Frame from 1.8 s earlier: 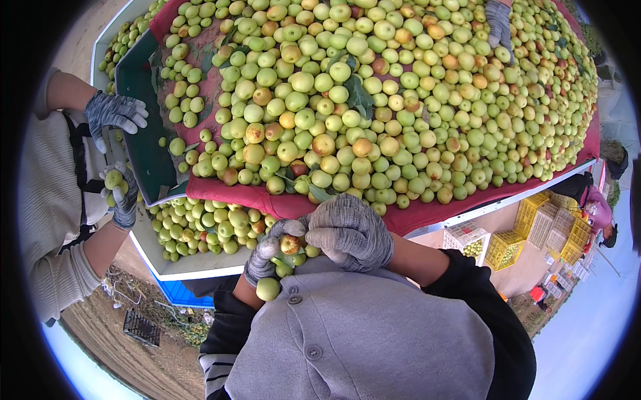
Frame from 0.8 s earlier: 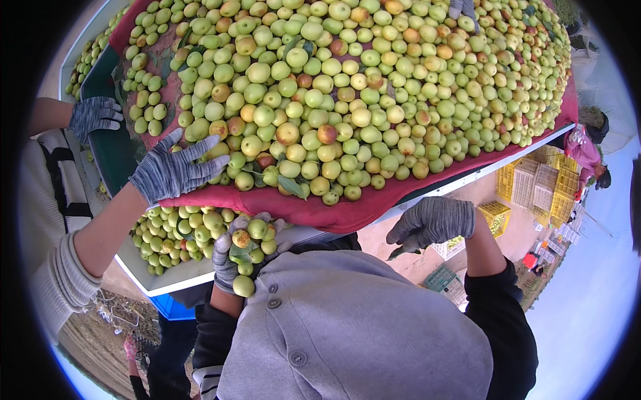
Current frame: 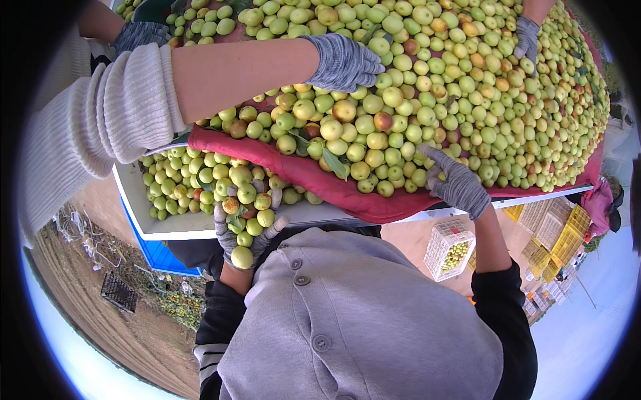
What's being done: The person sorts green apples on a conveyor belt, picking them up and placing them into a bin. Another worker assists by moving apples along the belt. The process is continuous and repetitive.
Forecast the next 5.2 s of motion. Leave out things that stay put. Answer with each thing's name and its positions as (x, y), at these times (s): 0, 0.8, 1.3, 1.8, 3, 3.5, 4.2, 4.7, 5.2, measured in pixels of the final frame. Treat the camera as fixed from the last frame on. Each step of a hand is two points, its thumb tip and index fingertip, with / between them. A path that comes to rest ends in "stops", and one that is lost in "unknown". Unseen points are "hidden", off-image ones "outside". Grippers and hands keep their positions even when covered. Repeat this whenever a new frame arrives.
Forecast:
handful of green and reddish apples: (246, 218) (191, 258) (165, 263) hidden hidden hidden hidden hidden hidden
handful of yellow-green blemished apples: hidden hidden hidden hidden (229, 218) (259, 211) (236, 189) (244, 184) (225, 206)
left hand: (212, 205)/(241, 176) (176, 263)/(172, 236) (149, 301)/(153, 293) (202, 213)/(222, 172) (219, 209)/(220, 189) (250, 187)/(274, 172) (222, 169)/(239, 168) (232, 162)/(245, 165) (210, 188)/(223, 190)
right hand: (426, 180)/(419, 154) (416, 105)/(413, 71) (352, 130)/(359, 83) (247, 201)/(203, 170) (279, 63)/(276, 40) (347, 45)/(361, 34) (531, 152)/(542, 149) (426, 104)/(444, 82) (436, 63)/(436, 53)

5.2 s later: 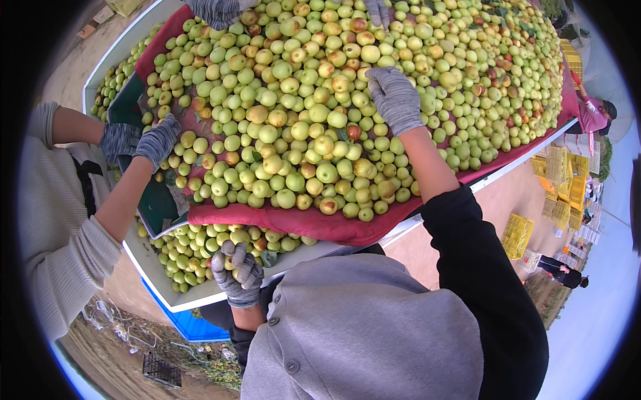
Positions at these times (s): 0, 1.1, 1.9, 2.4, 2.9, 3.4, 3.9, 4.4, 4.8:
handful of yellow-green blemished apples: (232, 265) (255, 251) (243, 267) (249, 264) (241, 260) (234, 263) (233, 253) (236, 249) (236, 256)
left hand: (216, 253)/(227, 252) (222, 243)/(240, 222) (219, 254)/(232, 260) (227, 252)/(241, 238) (220, 254)/(230, 234) (212, 259)/(221, 238) (213, 248)/(224, 234) (214, 243)/(225, 231) (214, 248)/(227, 237)
right hand: (371, 81)/(369, 71) (343, 118)/(365, 76) (280, 104)/(275, 97) (245, 141)/(256, 130) (351, 206)/(354, 145) (212, 193)/(201, 149) (484, 74)/(501, 71) (374, 48)/(383, 29) (239, 132)/(239, 105)

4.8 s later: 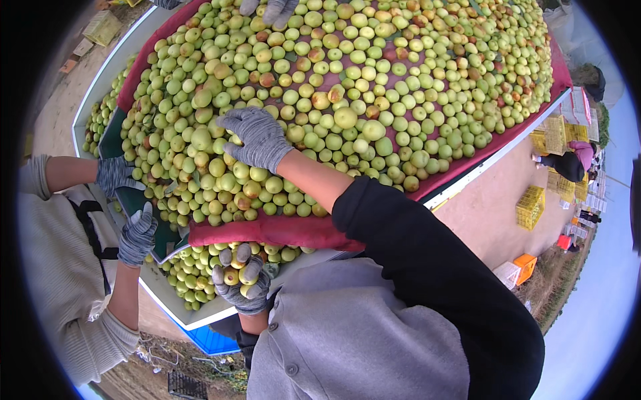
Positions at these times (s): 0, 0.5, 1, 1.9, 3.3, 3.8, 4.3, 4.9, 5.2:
handful of yellow-green blemished apples: (237, 273) (236, 283) (269, 265) (250, 272) (223, 239) (231, 258) (240, 257) (230, 267) (223, 269)
yellow-green apple: hidden (383, 102) (333, 195) (260, 258) (227, 217) (229, 241) (240, 243) (229, 252) (220, 258)
leafy twig: hidden hidden hidden hidden outside outside outside outside (214, 5)
left hand: (216, 268)/(227, 256) (213, 276)/(221, 249) (244, 251)/(270, 227) (227, 269)/(240, 246) (202, 235)/(207, 208) (202, 261)/(212, 231) (245, 245)/(233, 226) (209, 266)/(218, 241) (198, 277)/(203, 249)
right hand: (226, 151)/(222, 124) (377, 100)/(379, 94) (335, 205)/(334, 179) (404, 170)/(427, 124) (263, 116)/(268, 101) (270, 9)/outside (185, 111)/(178, 90) (278, 7)/outside (255, 29)/(261, 16)

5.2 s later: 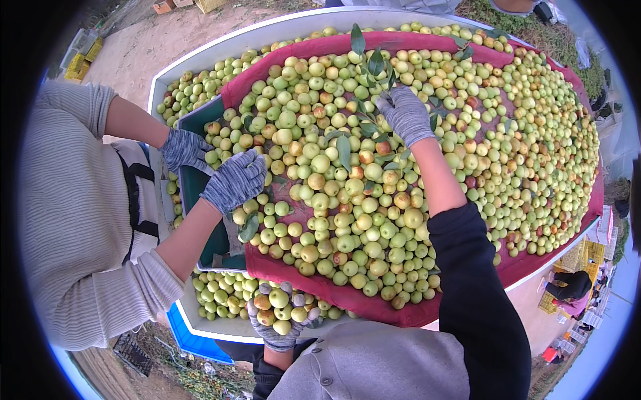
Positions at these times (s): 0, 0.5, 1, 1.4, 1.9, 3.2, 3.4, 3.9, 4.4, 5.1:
handful of yellow-green blemished apples: (277, 309) (275, 311) (275, 297) (299, 304) (295, 317) (191, 354) hidden hidden hidden hidden
yellow-green apple: (278, 298) (276, 299) (277, 282) hidden hidden hidden hidden hidden hidden hidden
leafy twig: (375, 68) (345, 70) (311, 127) (293, 328) (283, 341) (188, 353) hidden hidden hidden hidden
left hand: (247, 305)/(265, 285) (244, 307)/(264, 283) (250, 288)/(268, 264) (271, 298)/(298, 276) (297, 325)/(286, 287) (189, 366)/(187, 354) (189, 356)/(190, 348) (262, 316)/(248, 310) (275, 315)/(268, 303) (361, 263)/(363, 240)
right hand: (383, 101)/(391, 89) (362, 77)/(372, 73) (342, 142)/(342, 133) (311, 287)/(300, 260) (306, 296)/(302, 287) (376, 255)/(370, 233) (446, 187)/(460, 164) (420, 146)/(430, 124) (336, 204)/(329, 180) (390, 269)/(400, 236)

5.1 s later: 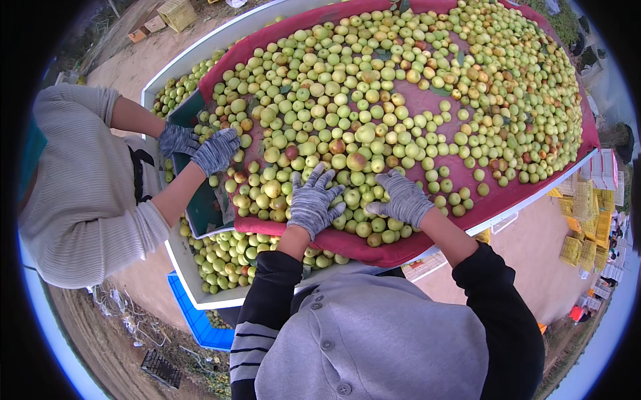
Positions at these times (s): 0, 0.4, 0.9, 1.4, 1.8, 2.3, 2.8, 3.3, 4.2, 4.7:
small green apple: hidden hidden (309, 173) (303, 221) (295, 231) (297, 232) (297, 232) (297, 236) (301, 232) (304, 225)
left hand: (342, 209)/(340, 187) (276, 191)/(268, 171) (310, 187)/(304, 167) (310, 217)/(310, 207) (303, 226)/(309, 221) (306, 229)/(312, 225) (307, 229)/(312, 225) (308, 232)/(314, 229) (311, 227)/(317, 224) (312, 217)/(323, 212)
right hand: (370, 209)/(375, 178) (329, 97)/(330, 89) (314, 189)/(315, 165) (391, 239)/(400, 195) (304, 220)/(308, 175) (450, 117)/(469, 106) (362, 134)/(366, 119) (321, 105)/(320, 82) (288, 142)/(288, 112) (385, 116)/(396, 86)

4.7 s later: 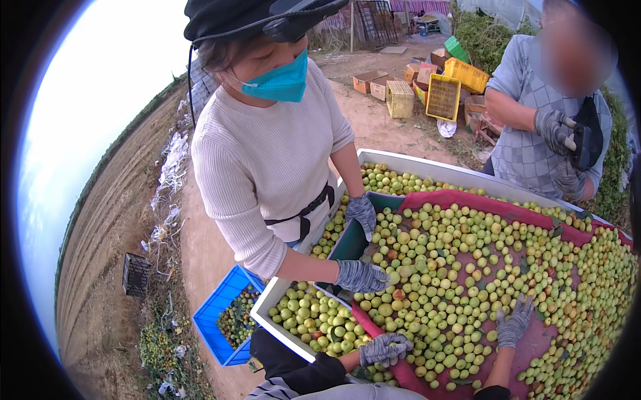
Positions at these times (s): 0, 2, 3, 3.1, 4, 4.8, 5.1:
small green apple: (392, 346) hidden (383, 332) (383, 332) hidden hidden hidden
left hand: (404, 346)/(410, 347) (394, 343)/(388, 340) (395, 331)/(390, 328) stops
right hand: (495, 313)/(516, 296) (449, 319)/(466, 296) (491, 226)/(491, 218) (472, 235)/(472, 227) (421, 250)/(420, 242) (490, 245)/(498, 233) (454, 281)/(457, 266)

